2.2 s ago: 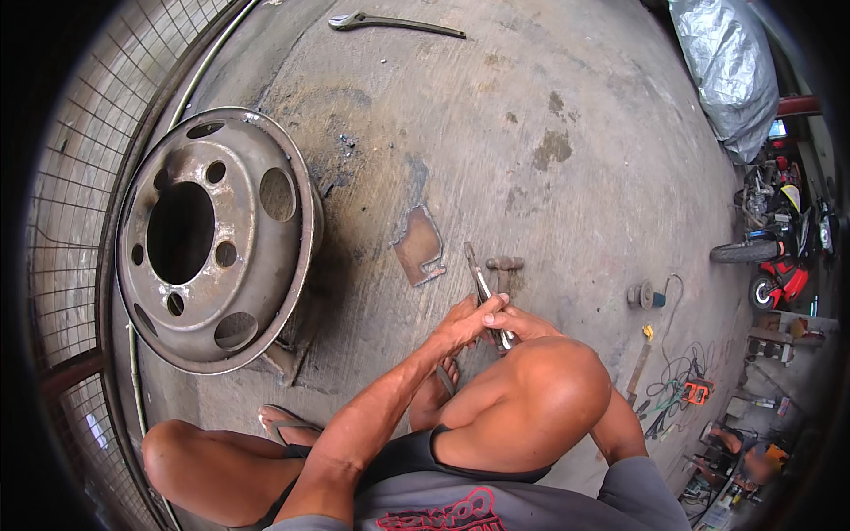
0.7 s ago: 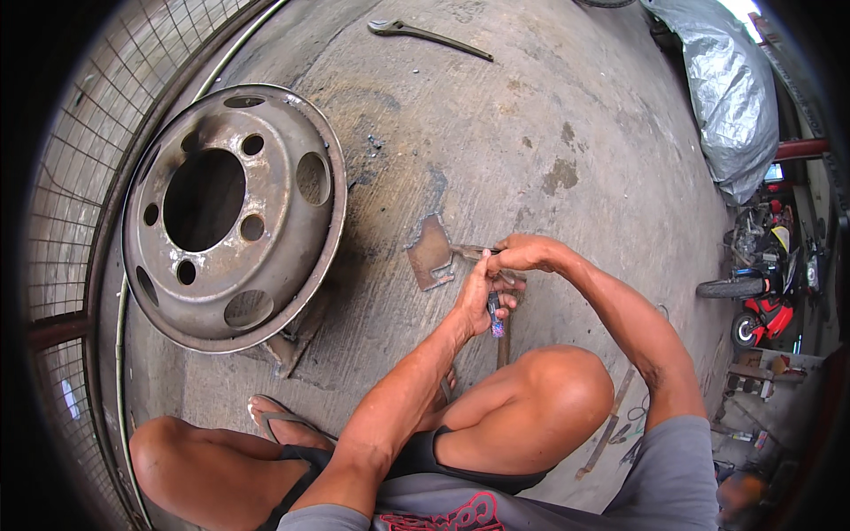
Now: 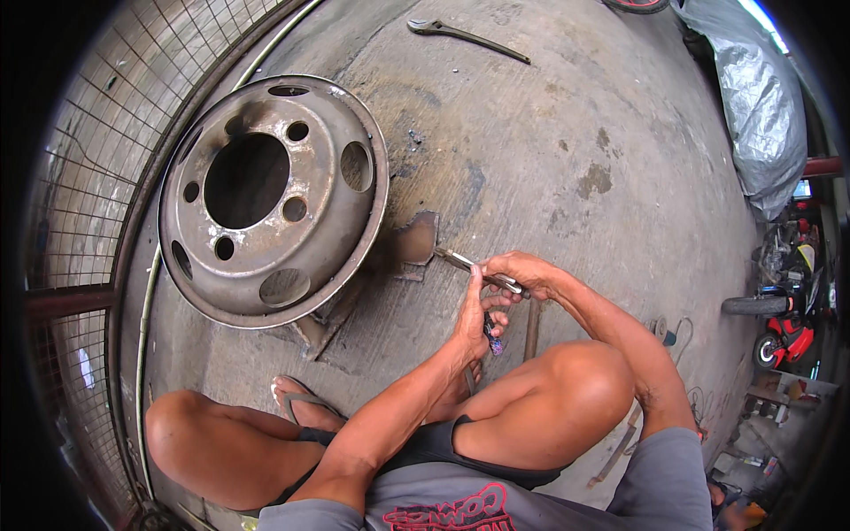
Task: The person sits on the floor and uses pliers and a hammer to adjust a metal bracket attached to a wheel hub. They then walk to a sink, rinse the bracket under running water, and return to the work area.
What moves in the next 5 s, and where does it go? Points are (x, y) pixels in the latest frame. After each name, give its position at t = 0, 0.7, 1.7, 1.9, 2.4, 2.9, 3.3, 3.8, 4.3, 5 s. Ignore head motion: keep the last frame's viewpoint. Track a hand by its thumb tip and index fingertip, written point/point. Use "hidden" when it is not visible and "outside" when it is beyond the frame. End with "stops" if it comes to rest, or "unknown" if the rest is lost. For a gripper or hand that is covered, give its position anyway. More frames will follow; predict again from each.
rusty cut steel plate: (413, 244) (407, 230) (407, 230) (407, 230) (408, 228) (422, 226) (558, 189) (602, 366) (737, 483) (803, 441)
silver locking pliers: (478, 269) (461, 277) (459, 262) (461, 265) (453, 273) (466, 282) (558, 286) (564, 526) outside (792, 468)
purple patterned lighter: (493, 337) (472, 336) (465, 314) (471, 325) (455, 320) (471, 343) (547, 391) hidden hidden hidden
left hand: (471, 264)/(497, 286) (463, 264)/(483, 284) (438, 235)/(480, 273) (453, 240)/(478, 274) (446, 246)/(463, 271) (481, 267)/(484, 286) (578, 294)/(573, 315) outside outside (785, 479)/(783, 475)
right hand: (482, 267)/(486, 282) (471, 270)/(462, 278) (487, 278)/(462, 265) (486, 282)/(465, 262) (468, 247)/(443, 277) (467, 290)/(463, 294) (573, 308)/(561, 307) unknown

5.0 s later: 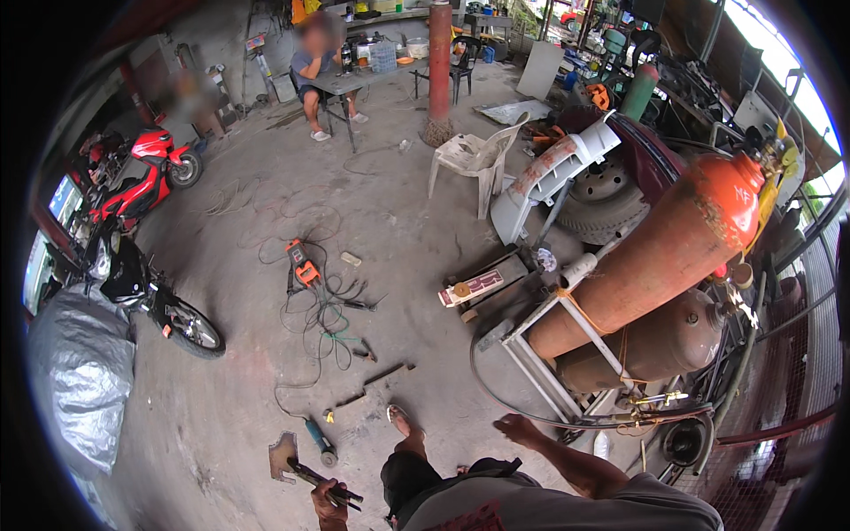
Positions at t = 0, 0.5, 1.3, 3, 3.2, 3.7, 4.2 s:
rusty cut steel plate: (283, 457) (303, 287) (353, 110) (498, 45) (499, 38) (473, 32) (447, 24)
silver locking pliers: (323, 485) (319, 324) (345, 126) (493, 43) (495, 37) (479, 31) (456, 24)
left hand: (329, 480)/(332, 484) (321, 325)/(323, 329) (351, 128)/(349, 132) (495, 42)/(494, 45) (497, 35)/(496, 38) (483, 30)/(483, 32) (459, 23)/(459, 25)
right hand: (495, 427)/(499, 430) (476, 446)/(478, 454) (479, 172)/(476, 179) (519, 84)/(517, 86) (527, 75)/(526, 77) (514, 41)/(515, 45) (497, 49)/(498, 50)

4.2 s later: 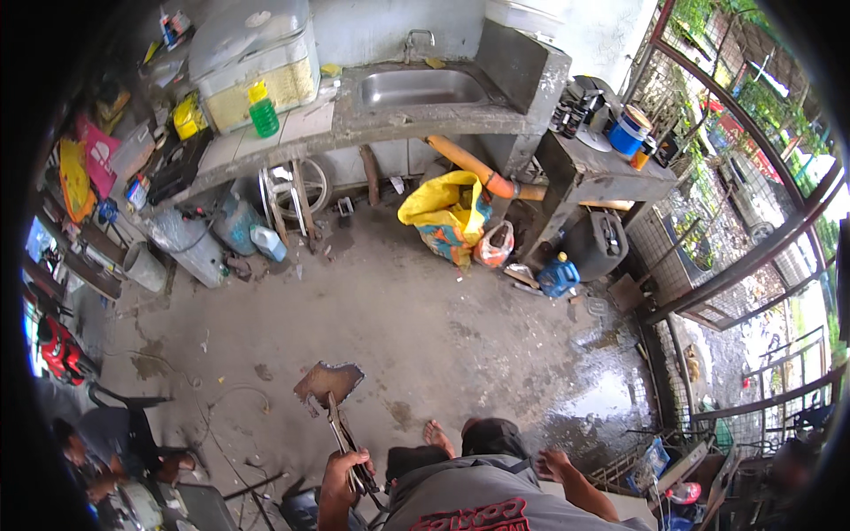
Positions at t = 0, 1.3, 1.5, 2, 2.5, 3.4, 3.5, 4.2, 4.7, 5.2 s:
rusty cut steel plate: (328, 384) (357, 78) (354, 79) (366, 75) (423, 81) (436, 79) (437, 79) (444, 80) stops
silver locking pliers: (347, 442) (346, 95) (342, 94) (354, 93) (406, 97) (417, 94) stops
chrome faucet handle: (408, 56) (407, 38) stops
left hand: (360, 455)/(365, 455) (351, 96)/(353, 104) (348, 95)/(350, 103) (354, 94)/(356, 103) (410, 97)/(406, 104) (420, 96)/(417, 102) stops
right hand: (537, 450)/(536, 454) (425, 52)/(410, 56) (419, 54)/(411, 56) (388, 66)/(392, 72) (500, 131)/(494, 138) (467, 261)/(462, 263) (467, 260)/(462, 263) (461, 259)/(456, 263) stops

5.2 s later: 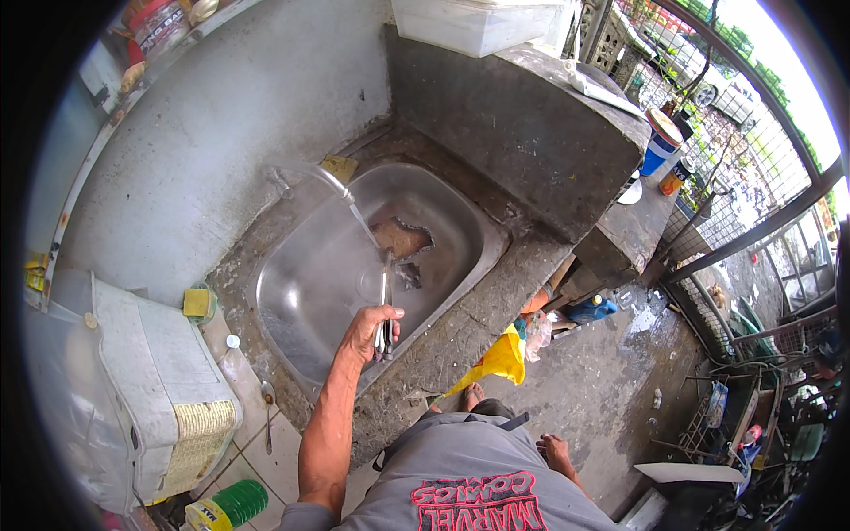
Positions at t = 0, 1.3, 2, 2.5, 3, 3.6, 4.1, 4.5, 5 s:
rusty cut steel plate: (400, 239) (366, 247) (368, 251) (357, 254) (370, 245) (376, 241) (375, 244) (369, 249) (378, 244)
silver locking pliers: (385, 300) (366, 307) (369, 311) (327, 292) (309, 271) (372, 303) (400, 298) (401, 297) (419, 286)
purple patterned lighter: hidden hidden hidden (276, 324) (252, 289) hidden hidden hidden hidden
left hand: (397, 311)/(400, 318) (376, 315)/(382, 320) (380, 317)/(382, 324) (323, 321)/(308, 305) (300, 300)/(291, 279) (382, 305)/(386, 316) (414, 295)/(416, 320) (391, 316)/(401, 340) (350, 401)/(358, 409)
right hand: (544, 434)/(540, 436) (543, 433)/(539, 435) (542, 380)/(538, 384) (498, 372)/(489, 369) (509, 372)/(500, 371) (387, 313)/(382, 325) (396, 332)/(395, 320) (400, 330)/(404, 312) (430, 328)/(447, 275)

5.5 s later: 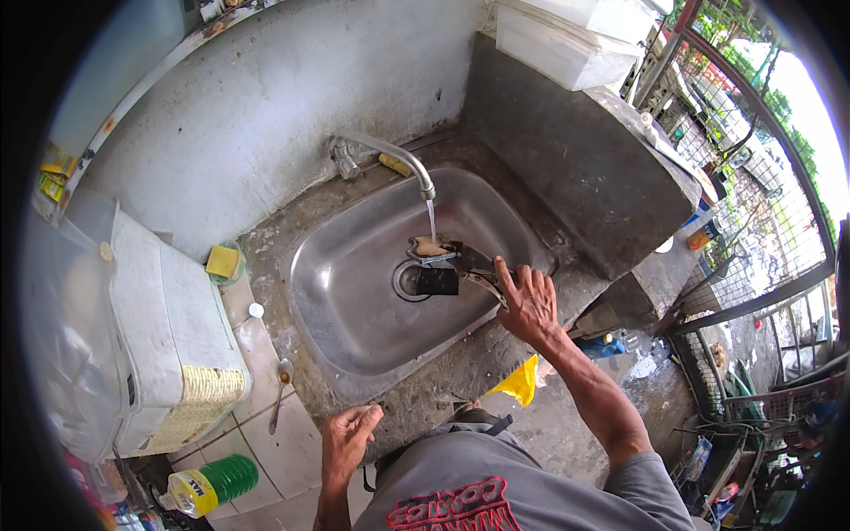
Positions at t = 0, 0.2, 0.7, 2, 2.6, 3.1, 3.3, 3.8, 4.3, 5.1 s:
rusty cut steel plate: (433, 250) (433, 243) (438, 233) (432, 239) (432, 230) (428, 243) (425, 244) (429, 244) (431, 245) (440, 250)
silver locking pliers: (483, 273) (484, 262) (490, 247) (483, 260) (477, 259) (461, 288) (457, 294) (459, 303) (459, 301) (463, 308)
left hand: (376, 410)/(380, 414) (377, 412)/(380, 415) (373, 409)/(376, 413) (348, 160)/(360, 178) (353, 162)/(362, 176) (356, 161)/(365, 175) (355, 160)/(362, 173) (357, 160)/(362, 173) (359, 161)/(358, 171) (369, 166)/(357, 178)
right hand: (510, 309)/(501, 258) (515, 286)/(499, 244) (522, 266)/(503, 230) (513, 291)/(504, 244) (501, 291)/(498, 243) (465, 317)/(473, 296) (459, 319)/(463, 307) (459, 323)/(461, 309) (460, 324)/(461, 311) (464, 331)/(461, 316)

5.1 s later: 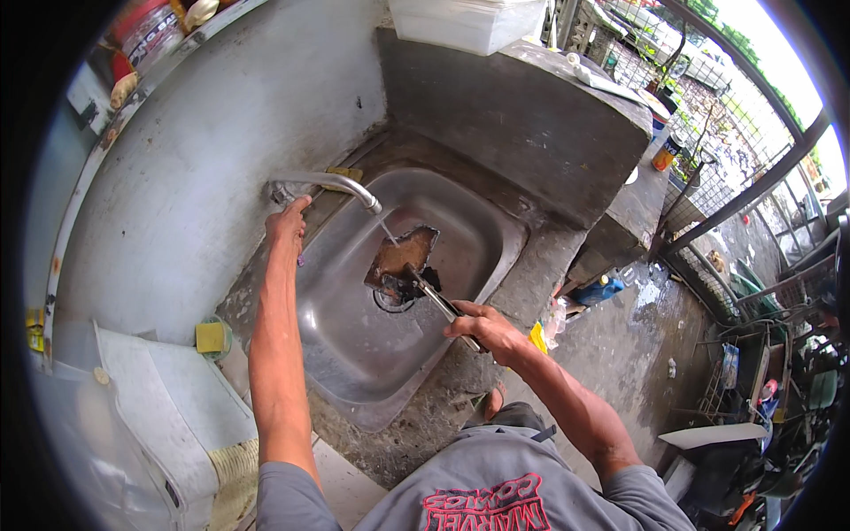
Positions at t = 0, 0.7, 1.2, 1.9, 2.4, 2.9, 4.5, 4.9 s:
rusty cut steel plate: (401, 258) (449, 265) (587, 277) (641, 523) outside outside outside hidden
silver locking pliers: (444, 307) (467, 322) (560, 329) (618, 527) outside outside outside hidden
chrome faucet handle: (287, 200) (304, 200) hidden hidden hidden hidden hidden hidden
left hand: (308, 197)/(301, 213) (309, 282)/(303, 300) (538, 359)/(513, 353) (663, 439)/(656, 433) (614, 428)/(612, 421) (714, 452)/(712, 445) outside outside
right hand: (450, 330)/(445, 314) (471, 329)/(460, 337) (549, 354)/(541, 342) (622, 522)/(611, 527) outside outside outside unknown

